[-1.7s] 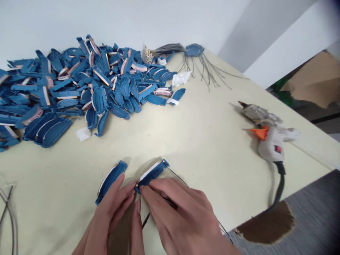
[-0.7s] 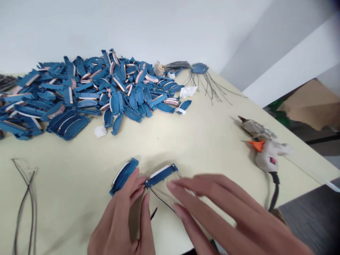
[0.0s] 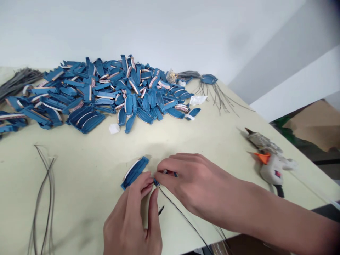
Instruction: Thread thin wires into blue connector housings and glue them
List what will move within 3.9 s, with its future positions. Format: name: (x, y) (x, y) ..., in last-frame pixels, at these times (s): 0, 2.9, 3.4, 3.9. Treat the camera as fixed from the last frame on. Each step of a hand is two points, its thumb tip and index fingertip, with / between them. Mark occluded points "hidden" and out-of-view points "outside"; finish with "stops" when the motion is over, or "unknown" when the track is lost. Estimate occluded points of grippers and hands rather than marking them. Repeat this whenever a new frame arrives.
blue connector housing with two wire leads: (165, 176) (189, 146) (208, 102) (205, 108)
left hand: (149, 192)/(150, 177) (189, 188)/(164, 162) unknown
right hand: (164, 182)/(167, 191) (196, 137)/(184, 143) (208, 96)/(200, 103) (202, 103)/(196, 108)

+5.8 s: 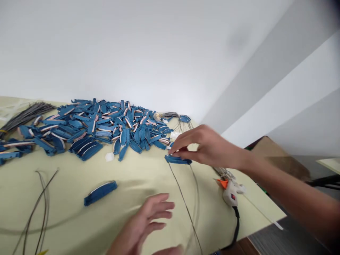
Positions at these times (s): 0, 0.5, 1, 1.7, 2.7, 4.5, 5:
blue connector housing with two wire leads: (178, 160) (178, 159) (187, 167) (186, 165) (177, 148) (177, 150) (177, 150)
left hand: (177, 246)/(173, 196) (179, 200)/(182, 193) (176, 213)/(189, 194) (188, 208)/(191, 193) (193, 178)/(194, 175) unknown
right hand: (174, 154)/(169, 156) (178, 151)/(176, 153) (187, 157)/(184, 159) (196, 160)/(197, 162) (176, 146)/(178, 145) unknown

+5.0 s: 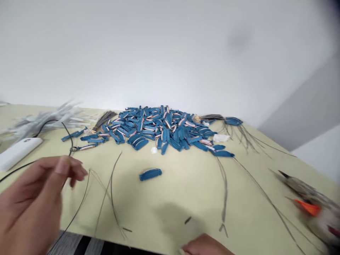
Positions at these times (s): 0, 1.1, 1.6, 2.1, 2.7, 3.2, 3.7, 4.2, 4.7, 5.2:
thin gray wire pair: (112, 190) (110, 203) (146, 196) (217, 181) (185, 245) (169, 216) hidden hidden hidden (161, 208)

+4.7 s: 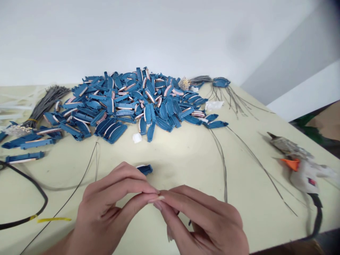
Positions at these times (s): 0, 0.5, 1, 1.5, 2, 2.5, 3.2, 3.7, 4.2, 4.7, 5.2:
blue connector housing: (139, 173) (139, 173) (144, 180) (144, 190) (148, 185) (148, 187) (148, 191) stops
thin gray wire pair: hidden (158, 191) (159, 186) (157, 187) hidden hidden (159, 183) (159, 185) (159, 184) (161, 183) hidden
left hand: (152, 189)/(157, 199) (149, 176)/(154, 181) (146, 181)/(154, 172) (149, 186)/(158, 176) (149, 185)/(159, 183) (150, 188)/(161, 189) (151, 176)/(161, 175) (153, 176)/(159, 177) (151, 177)/(158, 177) (149, 181)/(160, 178) (143, 189)/(157, 179)
right hand: (158, 197)/(149, 200) (159, 192)/(153, 200) (165, 189)/(158, 202) (169, 192)/(159, 204) (164, 194)/(156, 192) (162, 191)/(157, 192) (171, 191)/(160, 195) (167, 192)/(161, 201) (166, 188)/(164, 198) (168, 186)/(157, 183) (167, 184)/(157, 184)

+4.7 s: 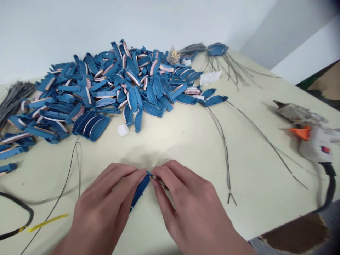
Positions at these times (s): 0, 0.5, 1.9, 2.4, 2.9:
thin gray wire pair: (154, 178) hidden (175, 200) stops
left hand: (136, 181)/(149, 175) (132, 190)/(147, 177) (121, 201)/(141, 180) (60, 168)/(63, 161) (41, 145)/(48, 149)
right hand: (161, 181)/(149, 180) (160, 180)/(149, 181) (168, 197)/(157, 174) unknown

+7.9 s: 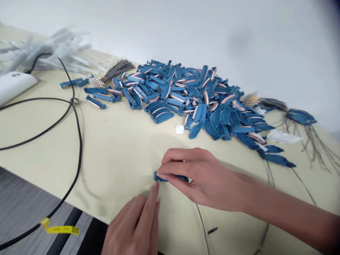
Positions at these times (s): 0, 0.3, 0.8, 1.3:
right hand: (165, 174)/(159, 180) (163, 174)/(158, 178) (163, 171)/(156, 173) (165, 170)/(156, 174)

